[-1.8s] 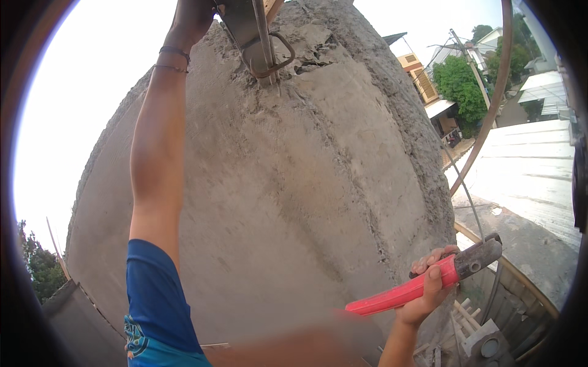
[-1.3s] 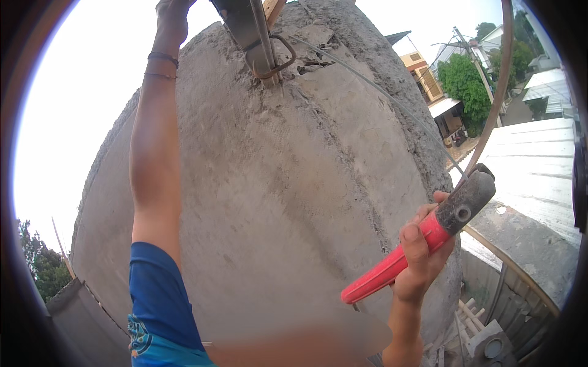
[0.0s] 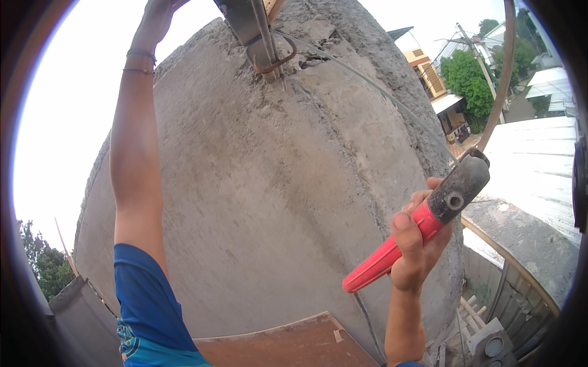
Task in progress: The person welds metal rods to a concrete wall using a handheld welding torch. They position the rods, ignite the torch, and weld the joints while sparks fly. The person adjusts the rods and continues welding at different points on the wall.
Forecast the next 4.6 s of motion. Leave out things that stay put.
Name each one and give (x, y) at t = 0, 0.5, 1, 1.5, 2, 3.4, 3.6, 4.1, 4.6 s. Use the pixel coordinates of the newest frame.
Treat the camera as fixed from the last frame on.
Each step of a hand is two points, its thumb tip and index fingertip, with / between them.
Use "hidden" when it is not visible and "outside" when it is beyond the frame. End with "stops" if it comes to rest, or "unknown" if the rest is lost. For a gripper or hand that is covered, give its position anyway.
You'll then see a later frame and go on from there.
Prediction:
red-handled welding electrode holder: (420, 225) (418, 226) (419, 226) (422, 229) (414, 228) (419, 287) (423, 281) (426, 244) (417, 237)
right hand: (395, 217)/(432, 176) (395, 219)/(431, 178) (396, 216)/(435, 176) (401, 221)/(439, 184) (391, 221)/(429, 183) (435, 267)/(446, 250) (436, 263)/(450, 240) (416, 232)/(446, 197) (401, 225)/(431, 189)

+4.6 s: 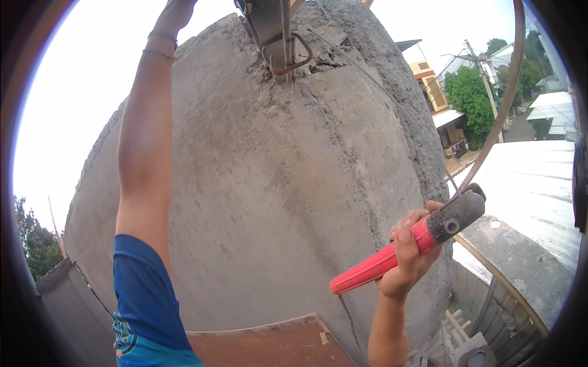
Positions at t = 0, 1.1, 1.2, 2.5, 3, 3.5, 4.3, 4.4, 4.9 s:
red-handled welding electrode holder: (412, 243) (427, 261) (429, 254) (416, 252) (412, 250) (407, 249) (405, 249) (405, 249) (409, 245)
left hand: outside (304, 94)/(298, 85) (304, 92)/(299, 87) stops
right hand: (398, 231)/(428, 199) (425, 247)/(451, 218) (428, 240)/(451, 211) (407, 240)/(435, 209) (404, 239)/(429, 210) (399, 239)/(424, 210) (400, 237)/(422, 211) (399, 236)/(422, 211) (402, 233)/(425, 203)

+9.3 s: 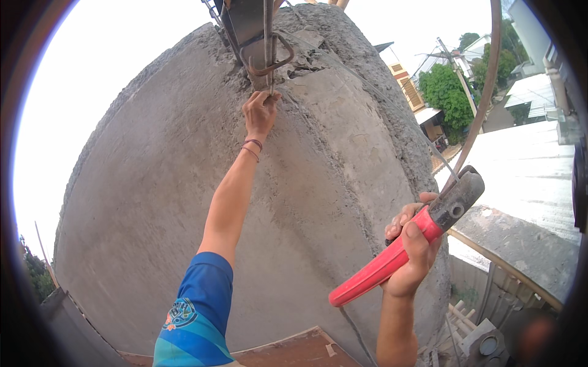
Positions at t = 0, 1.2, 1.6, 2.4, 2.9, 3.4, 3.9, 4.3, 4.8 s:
red-handled welding electrode holder: (411, 238) (408, 238) (409, 241) (411, 247) (416, 246) (418, 237) (414, 236) (416, 236) (407, 213)
thin metal rod: (273, 64) (275, 65) (272, 64) (271, 63) (272, 62) (273, 63) (274, 63) (274, 63) (290, 63)

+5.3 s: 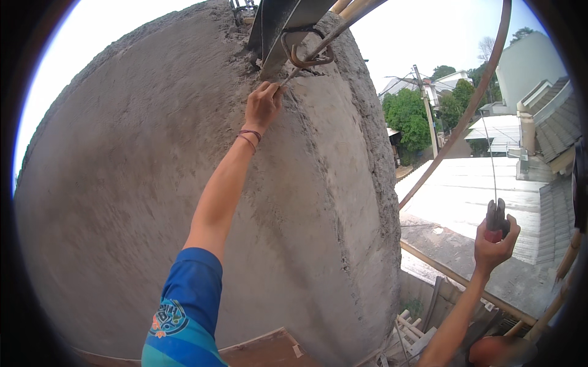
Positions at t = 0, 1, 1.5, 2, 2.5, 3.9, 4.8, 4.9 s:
red-handled welding electrode holder: (495, 225) (397, 235) (378, 221) (395, 238) (403, 250) (407, 245) stops
thin metal rod: (298, 70) (304, 64) (304, 63) (300, 64) (286, 61) stops
right hand: (487, 222)/(508, 216) (423, 203)/(421, 187) (385, 199)/(402, 180) (427, 210)/(424, 197) (403, 238)/(417, 212) (409, 231)/(418, 205) unknown

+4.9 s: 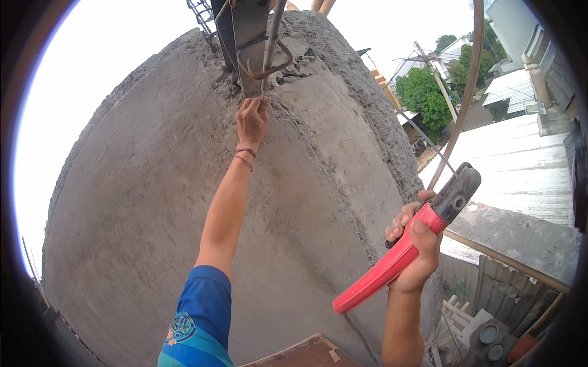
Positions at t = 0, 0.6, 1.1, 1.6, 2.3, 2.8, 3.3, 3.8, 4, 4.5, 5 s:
red-handled welding electrode holder: (412, 240) (411, 239) (420, 240) (393, 207) (453, 226) (431, 258) (422, 238) (424, 237) (423, 239) (420, 237) (416, 235)
thin metal rod: (266, 70) (266, 69) (272, 69) (289, 71) (287, 76) (270, 73) (260, 71) (262, 71) (263, 71) stops
right hand: (416, 222)/(422, 191) (416, 218)/(419, 188) (436, 212)/(435, 183) (387, 186)/(415, 157) (475, 191)/(472, 179) (427, 243)/(450, 210) (417, 230)/(428, 194) (419, 229)/(430, 192) (416, 232)/(427, 193) (412, 230)/(424, 192) (410, 229)/(420, 192)

